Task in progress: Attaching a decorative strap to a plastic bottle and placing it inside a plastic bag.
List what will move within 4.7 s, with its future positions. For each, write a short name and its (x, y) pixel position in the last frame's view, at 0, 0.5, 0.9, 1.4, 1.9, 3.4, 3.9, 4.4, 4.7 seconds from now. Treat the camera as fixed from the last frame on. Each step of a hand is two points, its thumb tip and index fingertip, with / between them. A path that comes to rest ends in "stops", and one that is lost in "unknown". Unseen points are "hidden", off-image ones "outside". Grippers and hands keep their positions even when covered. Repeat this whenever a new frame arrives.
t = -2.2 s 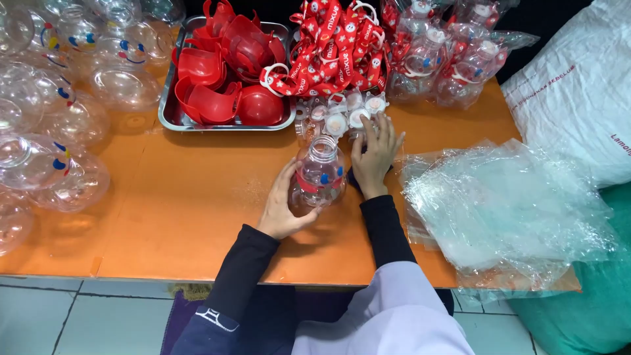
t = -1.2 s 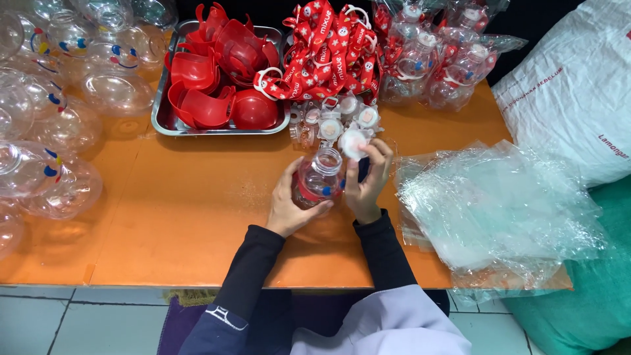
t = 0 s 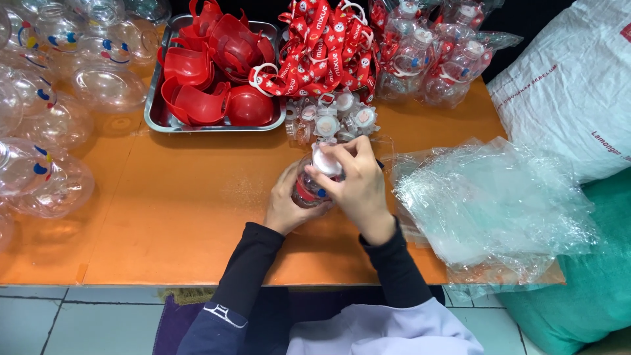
white bottle cap: (328, 160) (329, 159) (329, 161) (329, 161) (326, 160) (324, 161) (327, 161) (329, 162) (334, 143)
right hand: (310, 169)/(324, 152) (336, 182)/(325, 134) (311, 166)/(333, 158) (353, 162)/(320, 145) (311, 159)/(328, 157) (316, 171)/(316, 152) (329, 182)/(333, 121) (323, 179)/(336, 117) (327, 157)/(342, 112)

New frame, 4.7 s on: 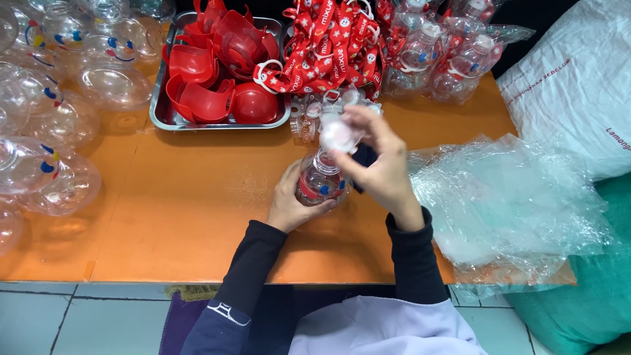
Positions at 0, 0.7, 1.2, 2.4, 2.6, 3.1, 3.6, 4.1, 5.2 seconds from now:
white bottle cap: (338, 137) (360, 112) hidden hidden hidden hidden hidden hidden hidden
white bottle cap: (332, 122) (332, 122) (332, 122) (343, 114) (353, 83) (328, 147) (327, 159) stops
right hand: (331, 152)/(346, 106) (355, 120)/(360, 105) (338, 140)/(334, 117) (342, 126)/(343, 103) (344, 106)/(357, 67) (330, 157)/(327, 128) (321, 171)/(314, 154) (304, 179)/(324, 146) (339, 175)/(317, 159)

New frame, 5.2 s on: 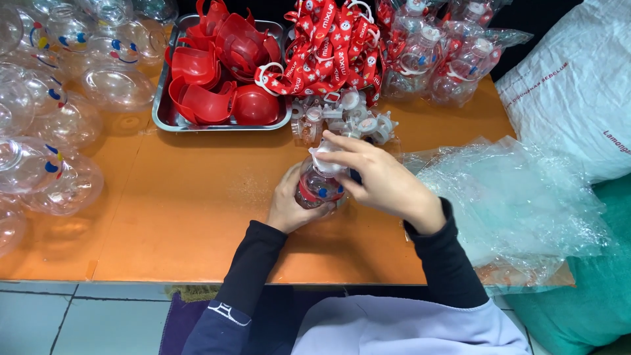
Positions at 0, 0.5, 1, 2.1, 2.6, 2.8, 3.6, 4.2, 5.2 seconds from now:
white bottle cap: (328, 160) (329, 160) (340, 116) (334, 120) stops
white bottle cap: hidden hidden hidden (373, 152) (328, 154) (327, 156) (329, 156) (331, 158) (357, 122)
right hand: (339, 176)/(317, 160) (313, 190)/(328, 109) (327, 124)/(346, 82) (367, 160)/(373, 145) (326, 169)/(320, 144) (323, 171)/(317, 151) (331, 172)/(329, 157) (330, 169)/(322, 136) (338, 166)/(333, 144)

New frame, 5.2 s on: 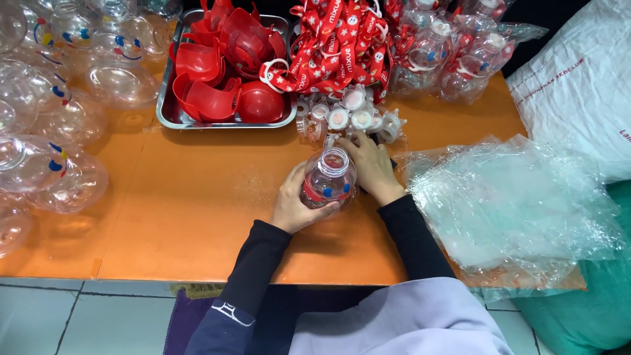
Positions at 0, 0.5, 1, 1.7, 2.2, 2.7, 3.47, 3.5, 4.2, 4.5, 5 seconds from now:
white bottle cap: hidden (374, 132) (331, 155) (331, 159) (334, 159) (332, 157) (357, 96) stops
white bottle cap: hidden hidden hidden hidden hidden hidden hidden hidden (388, 123) (396, 104) (334, 162)
right hand: (342, 164)/(337, 142) (365, 139)/(383, 120) (327, 172)/(313, 149) (344, 178)/(321, 154) (332, 172)/(338, 115) (307, 177)/(337, 142) (350, 108)/(359, 102) (347, 112)/(355, 105) (388, 120)/(390, 120) (404, 102)/(400, 97) (339, 182)/(332, 170)

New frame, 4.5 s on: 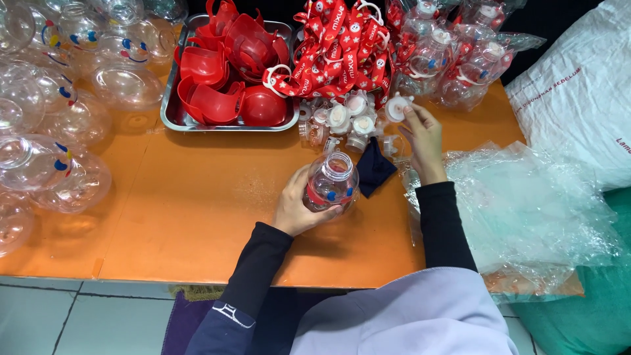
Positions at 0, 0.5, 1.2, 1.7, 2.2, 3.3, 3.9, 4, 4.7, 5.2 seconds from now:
clear plastic bottle with red band: (331, 183) (325, 187) (322, 190) (325, 190) (327, 189) (337, 207) stops
white bottle cap: (397, 108) (337, 165) (336, 166) (334, 167) (339, 164) (407, 134) (385, 130) stops
left hand: (344, 210)/(322, 165) (343, 212)/(323, 165) (343, 212)/(322, 166) (343, 212)/(321, 166) (342, 211)/(321, 167) (303, 202)/(308, 164) (307, 139)/(305, 116) (309, 139)/(306, 116) (318, 121)/(302, 102) (317, 122)/(317, 116)
right hand: (405, 107)/(402, 102) (342, 185)/(335, 172) (311, 182)/(339, 158) (339, 180)/(340, 168) (335, 180)/(341, 135) (396, 137)/(408, 133) (381, 148)/(389, 133) (382, 147)/(388, 133) (386, 154)/(390, 129) (382, 154)/(388, 131)

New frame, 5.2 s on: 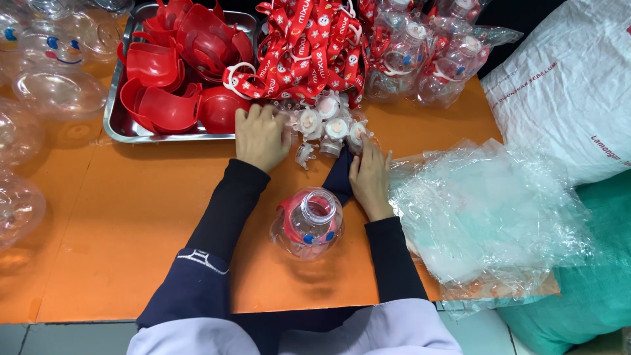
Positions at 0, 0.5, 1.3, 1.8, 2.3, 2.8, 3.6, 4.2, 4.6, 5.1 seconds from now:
clear plastic bottle with red band: (309, 223) (309, 223) (309, 223) (304, 225) (293, 191) stops
pink and white bottle cap: (286, 133) (301, 123) (319, 169) (364, 164) (305, 162) (302, 167) (299, 167) (294, 166) (299, 169) (301, 164)
left hand: (285, 128)/(285, 122) (288, 118)/(286, 117) (311, 164)/(308, 160) (308, 271)/(300, 193) (303, 225)/(281, 171) (304, 223)/(281, 171) (305, 222)/(278, 172) stops
right hand: (356, 159)/(362, 134) (360, 154)/(370, 133) (310, 184)/(313, 163) (348, 175)/(369, 161) (295, 179)/(296, 152) (286, 180)/(301, 165) (277, 177)/(309, 169) (287, 184)/(282, 154) (280, 187)/(304, 118) (278, 171)/(306, 134)

